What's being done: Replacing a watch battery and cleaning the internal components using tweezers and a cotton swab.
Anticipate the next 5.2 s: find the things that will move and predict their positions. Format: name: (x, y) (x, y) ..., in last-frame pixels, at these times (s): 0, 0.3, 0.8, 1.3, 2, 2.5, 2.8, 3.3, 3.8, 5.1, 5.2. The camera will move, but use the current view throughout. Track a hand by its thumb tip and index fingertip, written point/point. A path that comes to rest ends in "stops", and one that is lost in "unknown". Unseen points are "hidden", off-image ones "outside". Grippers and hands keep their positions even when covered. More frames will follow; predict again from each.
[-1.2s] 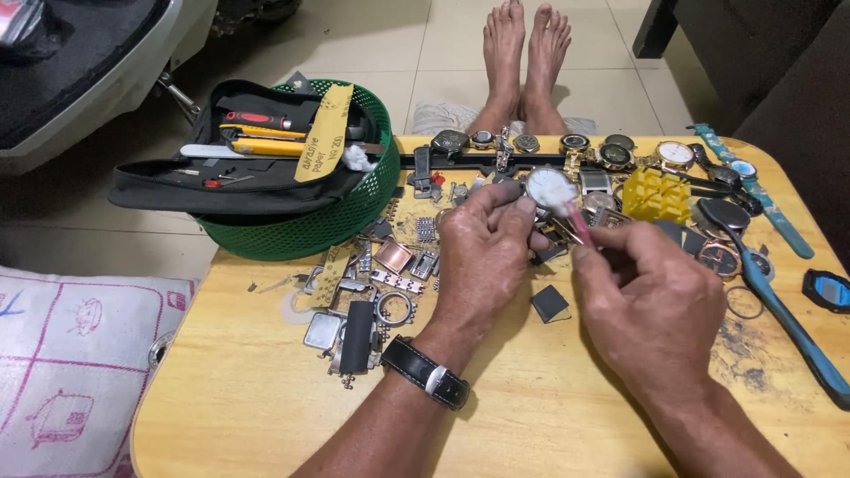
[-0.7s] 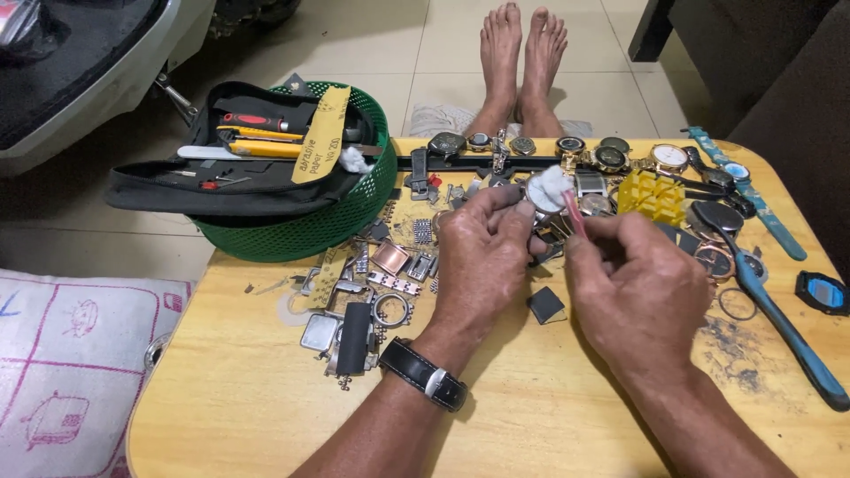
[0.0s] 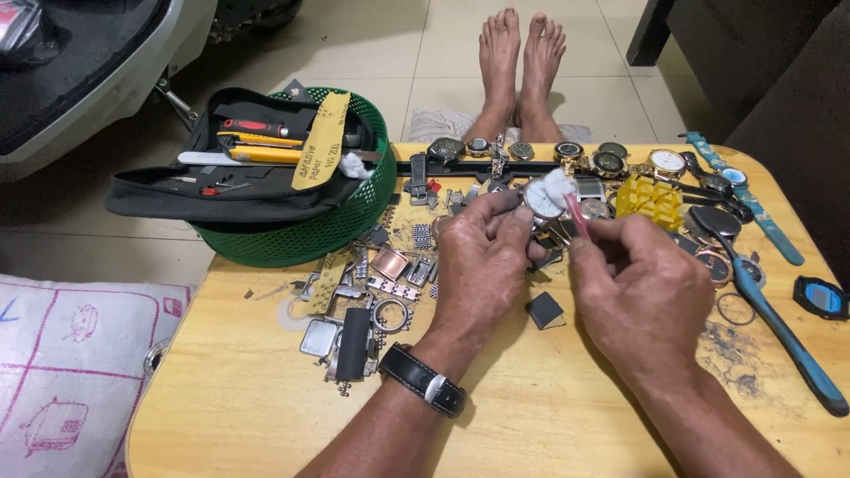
red tweezers with cotton wad: (574, 212) (579, 215) (552, 219) (551, 225) (548, 231) (578, 211) (551, 219) (568, 220) (558, 214) (581, 214) (581, 219)
right hand: (588, 241)/(595, 233) (596, 245)/(599, 234) (567, 249)/(568, 239) (568, 257)/(570, 246) (558, 258)/(562, 248) (589, 238)/(597, 229) (567, 252)/(568, 242) (582, 249)/(587, 242) (573, 244)/(576, 234) (595, 243)/(598, 232) (594, 249)/(596, 240)

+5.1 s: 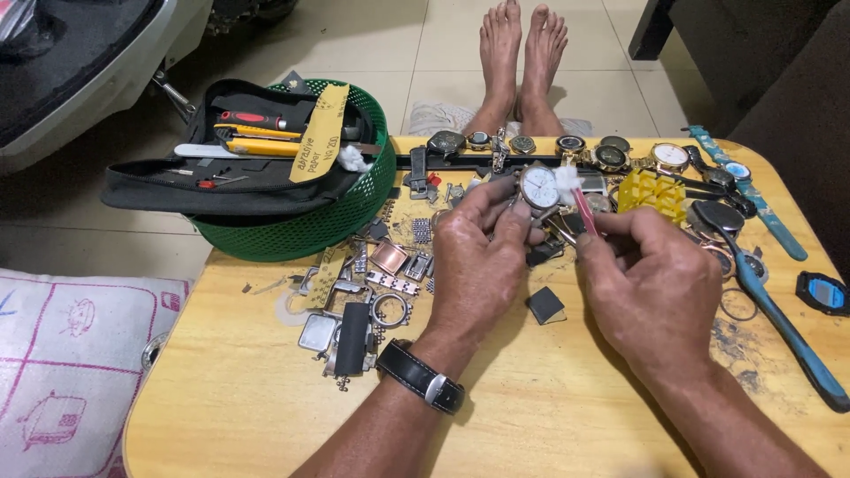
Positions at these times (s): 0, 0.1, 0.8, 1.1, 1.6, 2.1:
red tweezers with cotton wad: (582, 208) (582, 213) (553, 221) (574, 205) (570, 214) (580, 208)
left hand: (526, 218)/(518, 181) (523, 214)/(516, 179) (523, 218)/(519, 183) (525, 218)/(517, 187) (508, 206)/(501, 179) (520, 211)/(513, 184)
right hand: (596, 237)/(599, 226) (594, 244)/(597, 235) (569, 250)/(571, 240) (589, 233)/(592, 221) (582, 244)/(588, 236) (591, 237)/(596, 228)

